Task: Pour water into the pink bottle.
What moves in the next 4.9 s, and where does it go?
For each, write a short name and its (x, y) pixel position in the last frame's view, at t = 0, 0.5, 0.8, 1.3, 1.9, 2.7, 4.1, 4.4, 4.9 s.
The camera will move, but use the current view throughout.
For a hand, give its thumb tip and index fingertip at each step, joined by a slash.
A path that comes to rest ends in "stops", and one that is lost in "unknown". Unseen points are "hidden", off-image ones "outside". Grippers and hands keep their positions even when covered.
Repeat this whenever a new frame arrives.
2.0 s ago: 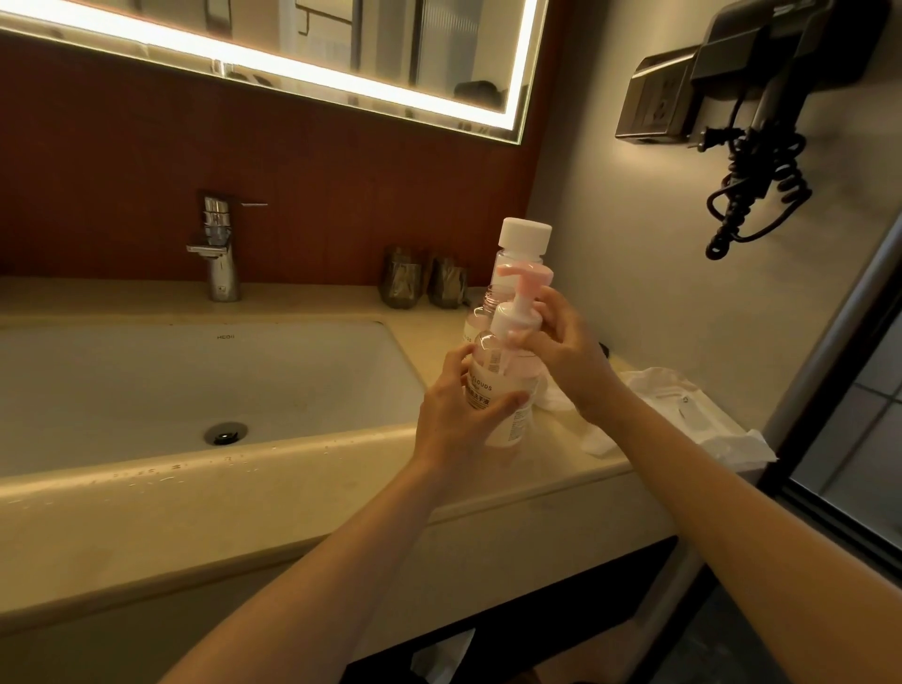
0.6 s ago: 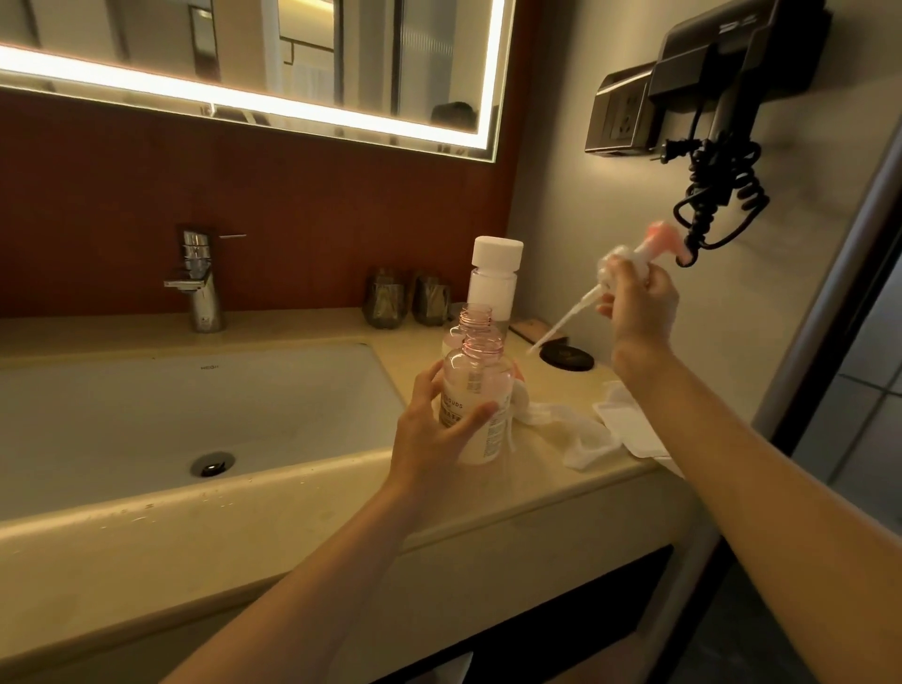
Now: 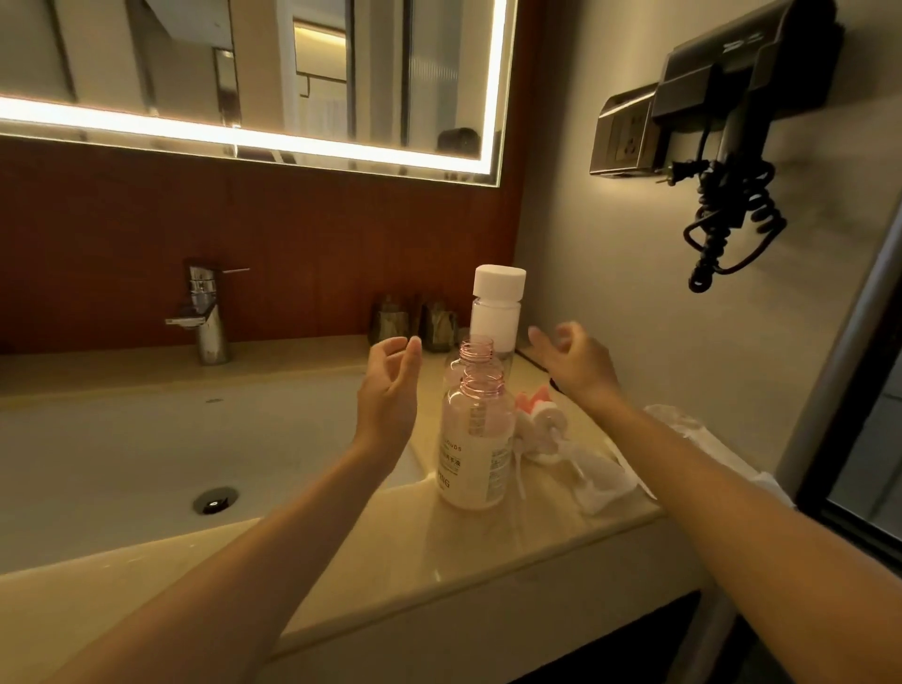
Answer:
tall clear water bottle: (493, 346) (493, 346) (488, 334) (382, 272) (162, 498) (193, 509) stops
white bottle cap: (499, 282) (499, 282) (499, 282) (408, 180) (223, 323) (194, 336) (193, 339) (198, 334) (198, 332)
left hand: (417, 337)/(409, 336) (405, 296)/(400, 289) (393, 316)/(389, 309) (368, 302)/(333, 273) (287, 454)/(249, 393) (290, 483)/(246, 408) stops
right hand: (531, 327)/(556, 329) (456, 309)/(529, 254) (464, 317)/(513, 277) (373, 230)/(427, 173) (179, 398)/(260, 296) (147, 364)/(176, 269) (155, 347)/(170, 287) (133, 356)/(207, 287) (152, 346)/(221, 293)

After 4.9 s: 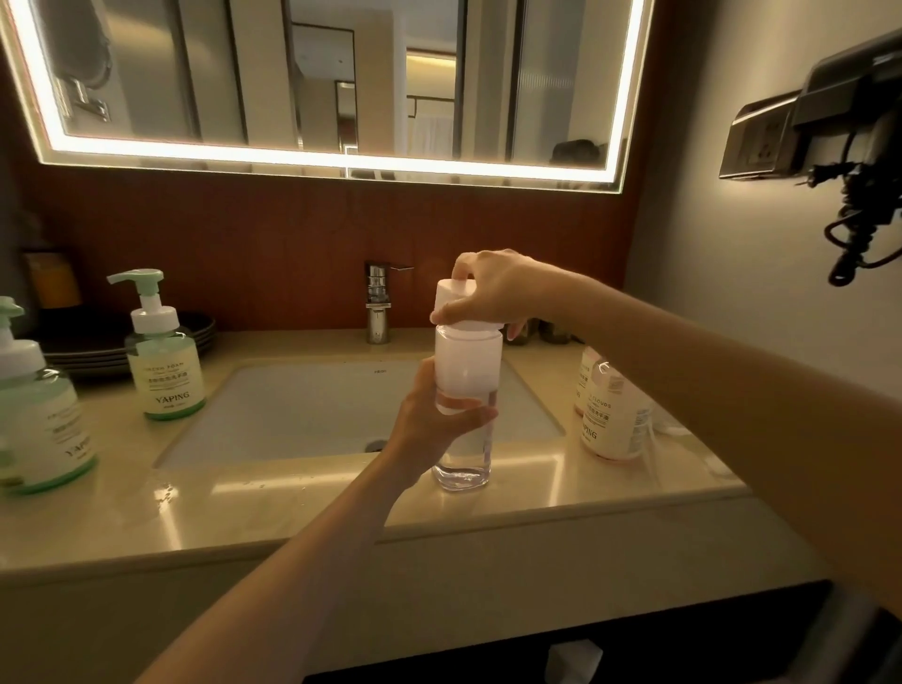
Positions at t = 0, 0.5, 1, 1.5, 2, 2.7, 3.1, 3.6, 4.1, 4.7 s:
pink bottle with white label: (616, 412) (616, 412) (616, 412) (616, 412) (595, 407) stops
tall clear water bottle: (465, 403) (526, 395) (561, 387) (558, 383) (509, 357) (516, 344) (512, 335) stops
white bottle cap: (462, 299) (675, 314) (685, 437) stops
left hand: (492, 409)/(460, 360) (556, 405)/(517, 359) (595, 392)/(549, 350) (590, 390)/(544, 345) (536, 380)/(507, 327) (532, 374)/(530, 319) (519, 367)/(532, 308) (515, 362)/(534, 301) stops
right hand: (429, 308)/(453, 278) (648, 305)/(675, 293) (653, 433)/(680, 395) (638, 388)/(669, 358) (567, 389)/(615, 358) stops

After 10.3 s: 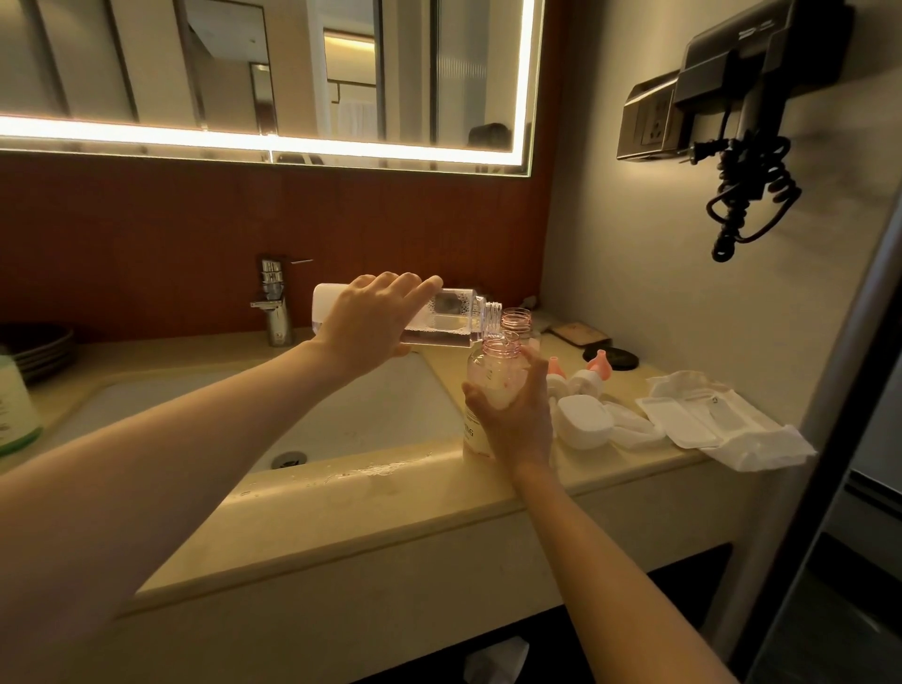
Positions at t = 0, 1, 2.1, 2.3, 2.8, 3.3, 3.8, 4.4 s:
pink bottle with white label: (498, 399) (497, 400) (498, 400) (498, 400) (498, 399) (498, 400) (514, 393) (556, 377)
tall clear water bottle: (403, 315) (403, 315) (404, 313) (404, 313) (404, 312) (403, 315) (411, 349) (428, 362)
left hand: (403, 351)/(428, 285) (404, 356)/(428, 284) (401, 342)/(429, 282) (403, 349)/(431, 282) (399, 343)/(430, 282) (403, 351)/(428, 284) (435, 374)/(410, 316) (457, 382)/(424, 333)
right hand: (464, 383)/(517, 346) (466, 383)/(518, 346) (467, 383)/(519, 346) (466, 383)/(519, 347) (466, 382)/(518, 346) (466, 383)/(518, 347) (482, 385)/(534, 352) (520, 360)/(572, 335)

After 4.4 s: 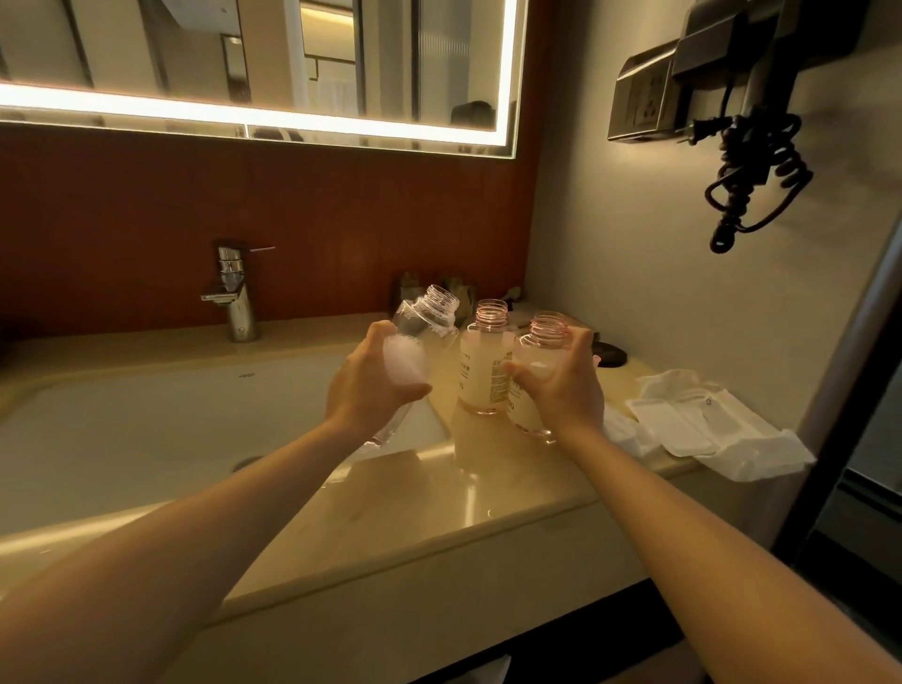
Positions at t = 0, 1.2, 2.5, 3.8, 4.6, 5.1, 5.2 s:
pink bottle with white label: (485, 361) (468, 356) (461, 392) stops
tall clear water bottle: (400, 364) (363, 373) (361, 356) (360, 312) (361, 304) stops
left hand: (432, 386)/(396, 331) (390, 395)/(358, 343) (385, 385)/(363, 315) (370, 351)/(386, 281) (377, 337)/(389, 273) stops
right hand: (501, 361)/(558, 333) (455, 338)/(497, 314) (427, 379)/(479, 339) (430, 384)/(486, 345) stops

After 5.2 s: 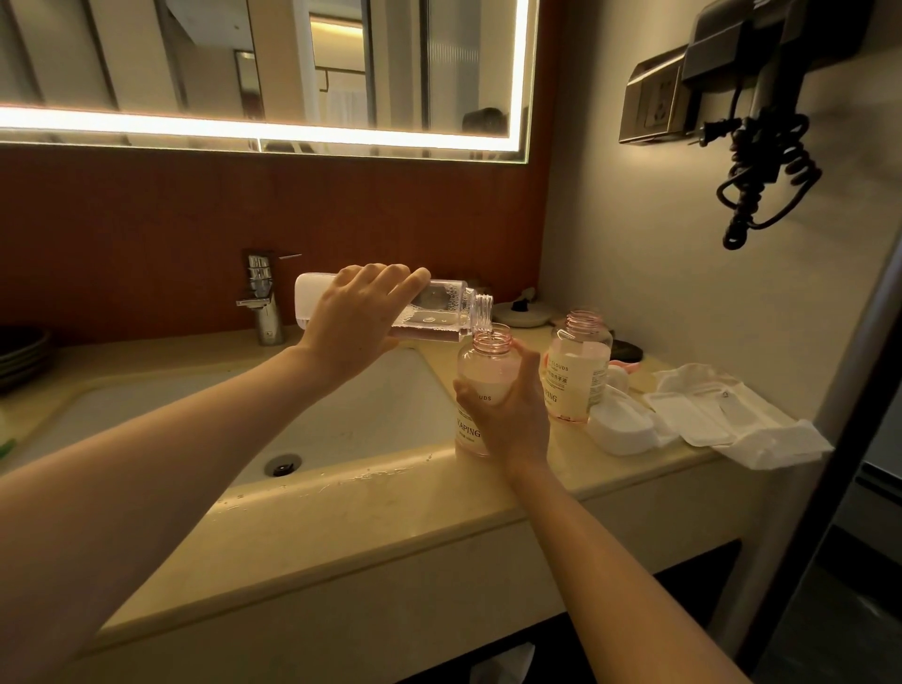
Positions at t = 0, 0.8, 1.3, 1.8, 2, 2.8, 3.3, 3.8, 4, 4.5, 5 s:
left hand: (406, 334)/(418, 274) (402, 329)/(420, 271) (407, 331)/(421, 270) (401, 329)/(421, 271) (397, 326)/(421, 271) (393, 323)/(421, 269) (394, 322)/(422, 270) (387, 312)/(424, 267) (387, 314)/(424, 269) (386, 308)/(426, 267) (387, 304)/(428, 264)

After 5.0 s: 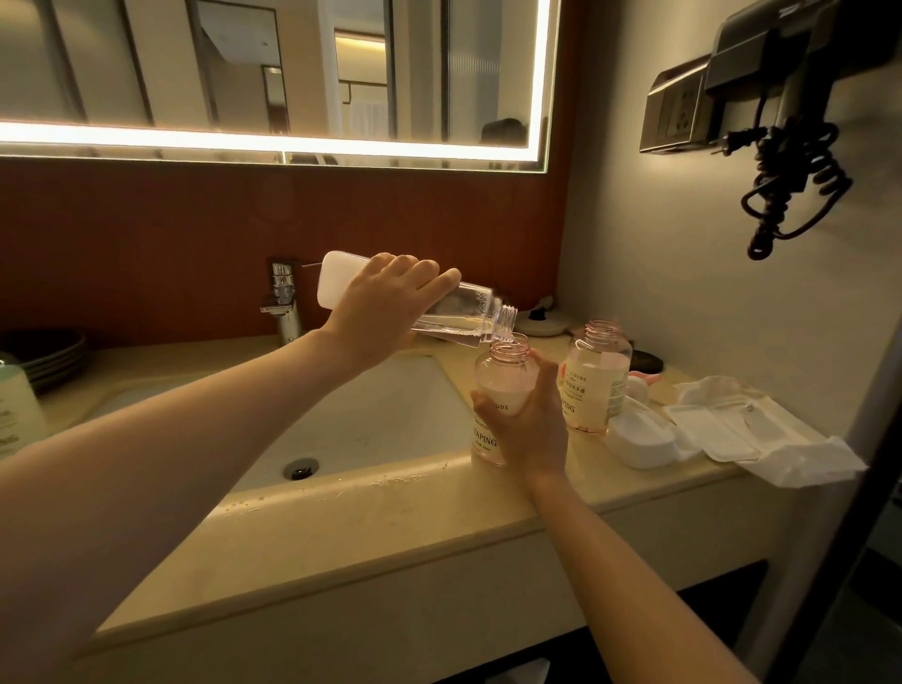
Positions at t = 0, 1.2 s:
tall clear water bottle: (413, 299) (418, 281)

